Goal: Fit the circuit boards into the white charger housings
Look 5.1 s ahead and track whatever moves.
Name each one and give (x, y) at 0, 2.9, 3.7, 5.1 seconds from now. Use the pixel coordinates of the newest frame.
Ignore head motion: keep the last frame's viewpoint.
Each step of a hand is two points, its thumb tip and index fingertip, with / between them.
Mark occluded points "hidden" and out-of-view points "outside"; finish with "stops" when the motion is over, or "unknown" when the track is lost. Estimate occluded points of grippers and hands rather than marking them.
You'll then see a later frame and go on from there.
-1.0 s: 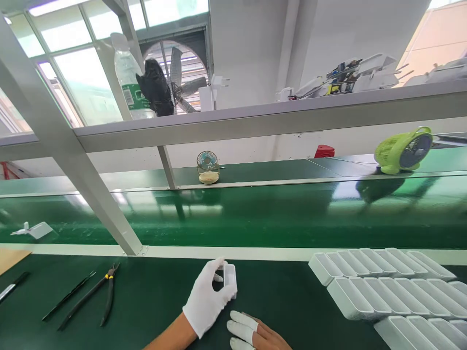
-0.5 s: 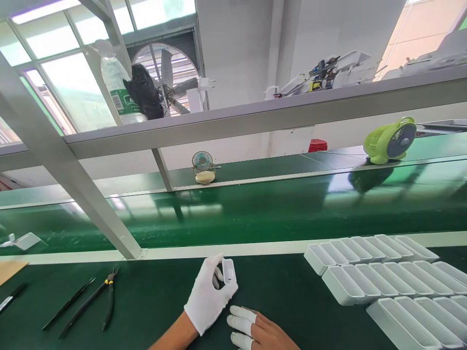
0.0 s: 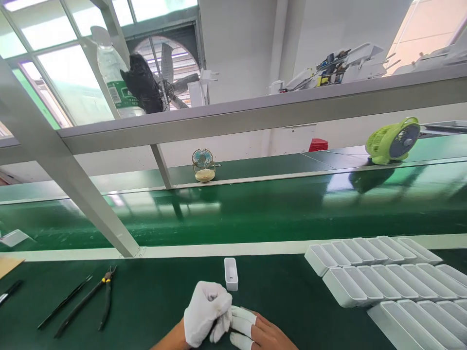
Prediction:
left hand: (234, 295)/(226, 319) (242, 328)/(249, 323) (240, 324)/(247, 319) outside
right hand: (233, 343)/outside (240, 335)/(237, 342) (239, 340)/(232, 343) outside

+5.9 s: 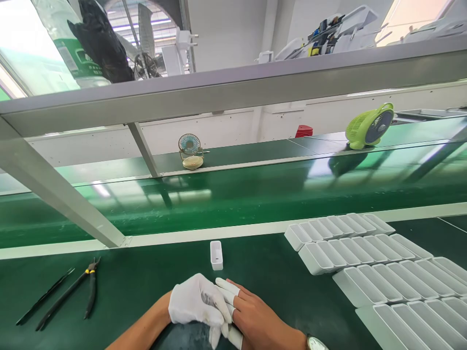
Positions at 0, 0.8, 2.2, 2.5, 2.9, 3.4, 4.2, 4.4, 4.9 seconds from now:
white charger housing: (217, 255) (217, 255) (217, 255) (217, 255) (213, 251) (213, 250) (212, 245) (218, 247) (219, 251)
left hand: (224, 324)/(229, 322) (223, 324)/(232, 319) (212, 296)/(207, 312) (200, 249)/(198, 246) (219, 261)/(211, 238) (191, 296)/(193, 300) (221, 249)/(208, 227) (225, 253)/(216, 229) (201, 257)/(202, 272)
right hand: (228, 325)/(222, 322) (226, 311)/(227, 320) (227, 321)/(217, 313) (221, 325)/(210, 301) (220, 326)/(210, 302) (221, 323)/(210, 306) (220, 325)/(209, 304) (220, 326)/(210, 304) (221, 320)/(209, 305)

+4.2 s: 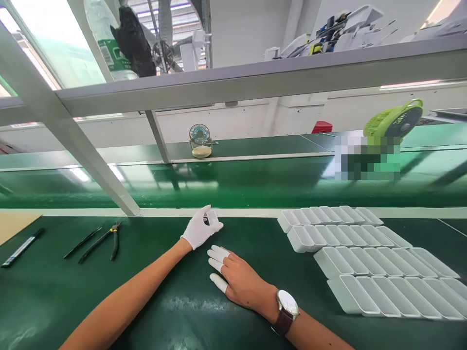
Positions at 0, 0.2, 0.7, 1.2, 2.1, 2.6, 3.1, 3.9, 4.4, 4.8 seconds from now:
left hand: (220, 223)/(211, 205) (223, 226)/(217, 208) (202, 224)/(202, 237) (206, 260)/(214, 268) (224, 259)/(224, 267) (300, 257)/(305, 243) (263, 250)/(268, 248) (215, 218)/(207, 206) (225, 249)/(214, 257) (218, 261)/(221, 267)
right hand: (213, 274)/(206, 260) (212, 275)/(206, 261) (214, 271)/(206, 260) (217, 273)/(213, 276) (211, 276)/(214, 269) (212, 276)/(211, 266) unknown

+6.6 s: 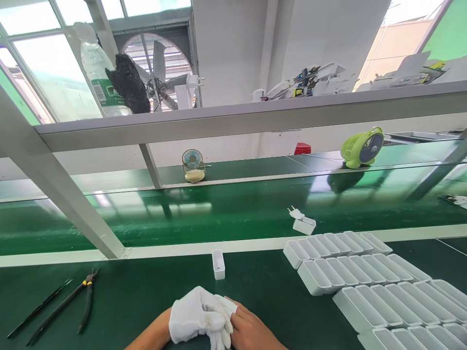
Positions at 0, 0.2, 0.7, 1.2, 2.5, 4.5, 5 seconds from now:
circuit board with white plug cap: (455, 201) (455, 201) (455, 201) (455, 201) (455, 201) (331, 209) (277, 208)
right hand: (220, 326)/(214, 326) (220, 325)/(214, 328) (220, 338)/(217, 334) (224, 342)/(216, 335) (226, 349)/(216, 340) (328, 211)/(330, 208) (280, 206)/(280, 207)

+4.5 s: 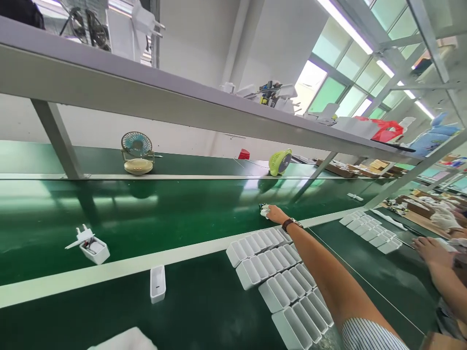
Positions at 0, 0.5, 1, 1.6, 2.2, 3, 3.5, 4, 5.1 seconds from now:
white charger housing: (158, 283) (158, 283) (158, 283) (155, 284) (130, 317) (122, 347) outside outside outside
circuit board with white plug cap: (264, 210) (231, 213) outside outside hidden hidden hidden hidden hidden
right hand: (259, 210)/(260, 207) (229, 209)/(228, 209) outside outside/(207, 328) (174, 320)/(166, 293) outside/(139, 339) outside/(136, 336) outside/(137, 337) outside/(139, 342)

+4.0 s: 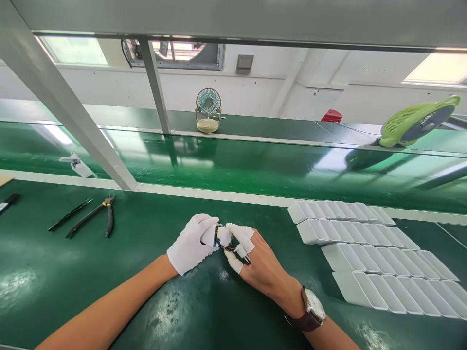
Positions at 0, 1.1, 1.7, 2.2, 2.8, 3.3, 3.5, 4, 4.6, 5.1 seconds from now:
white charger housing: (211, 236) (213, 236) (216, 244) (216, 237) (216, 240) (216, 238) (216, 235) (216, 236) (222, 239) (217, 232)
circuit board with white plug cap: (223, 237) (226, 238) (228, 239) (221, 239) (215, 229) (215, 227) (217, 222) (214, 239) (211, 233) (222, 213)
left hand: (215, 240)/(217, 219) (215, 239)/(219, 221) (220, 248)/(226, 231) (214, 237)/(217, 224) (212, 232)/(215, 228) (213, 228)/(209, 208) (203, 224)/(204, 204) (199, 223)/(205, 207) (208, 232)/(209, 221) (216, 244)/(207, 210)
right hand: (233, 246)/(225, 224) (237, 247)/(227, 227) (233, 246)/(234, 221) (232, 246)/(225, 229) (228, 246)/(218, 234) (225, 247)/(215, 236) (227, 244)/(216, 233) (225, 242)/(213, 235) (222, 246)/(217, 230) (221, 233)/(215, 223)

